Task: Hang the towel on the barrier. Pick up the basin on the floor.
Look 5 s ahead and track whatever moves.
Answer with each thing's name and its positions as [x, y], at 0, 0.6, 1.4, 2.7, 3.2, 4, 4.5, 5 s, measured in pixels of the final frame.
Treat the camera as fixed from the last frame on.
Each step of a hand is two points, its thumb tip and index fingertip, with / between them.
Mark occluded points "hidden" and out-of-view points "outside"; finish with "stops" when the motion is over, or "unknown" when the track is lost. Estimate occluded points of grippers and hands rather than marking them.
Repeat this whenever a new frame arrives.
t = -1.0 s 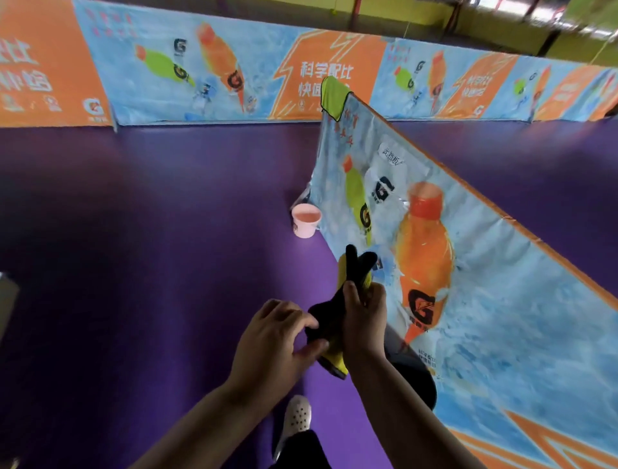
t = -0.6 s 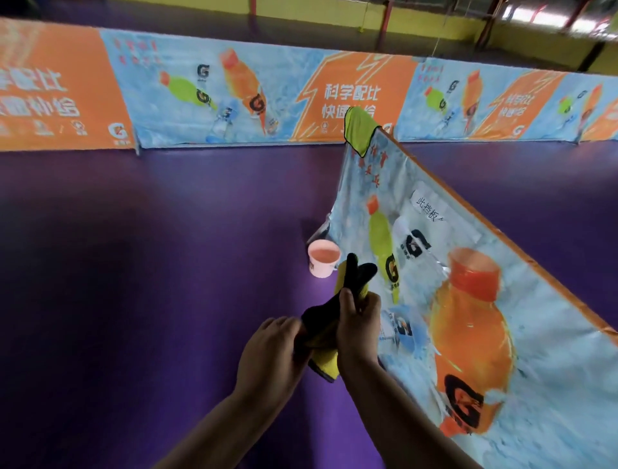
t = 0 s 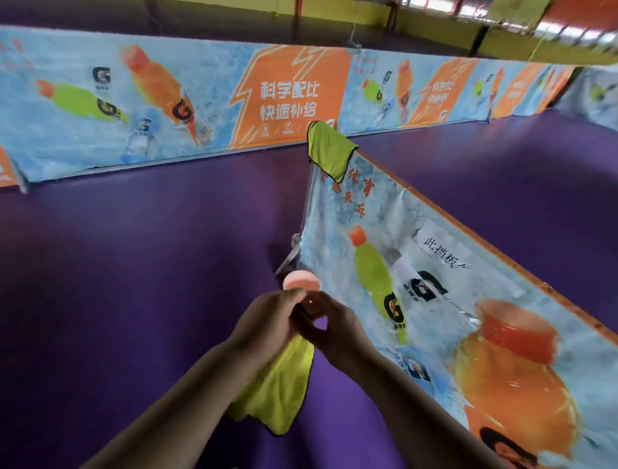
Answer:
yellow-green towel with black trim: [278, 377] [316, 251] [384, 162] [379, 185] [375, 177] hidden hidden hidden
small pink plastic basin: [301, 283] [301, 283] [301, 283] [301, 283] [301, 283] [301, 283] [299, 288] [307, 299]
left hand: [302, 318]/[307, 311] [289, 256]/[287, 257] [363, 120]/[367, 117] [363, 155]/[364, 152] [340, 150]/[345, 152] [283, 268]/[289, 267] [284, 283]/[288, 281] [290, 291]/[297, 290]
right hand: [290, 321]/[293, 304] [337, 209]/[336, 209] [434, 153]/[435, 150] [418, 191]/[419, 195] [386, 193]/[394, 192] [297, 293]/[300, 295] [297, 304]/[299, 305] [305, 315]/[306, 318]

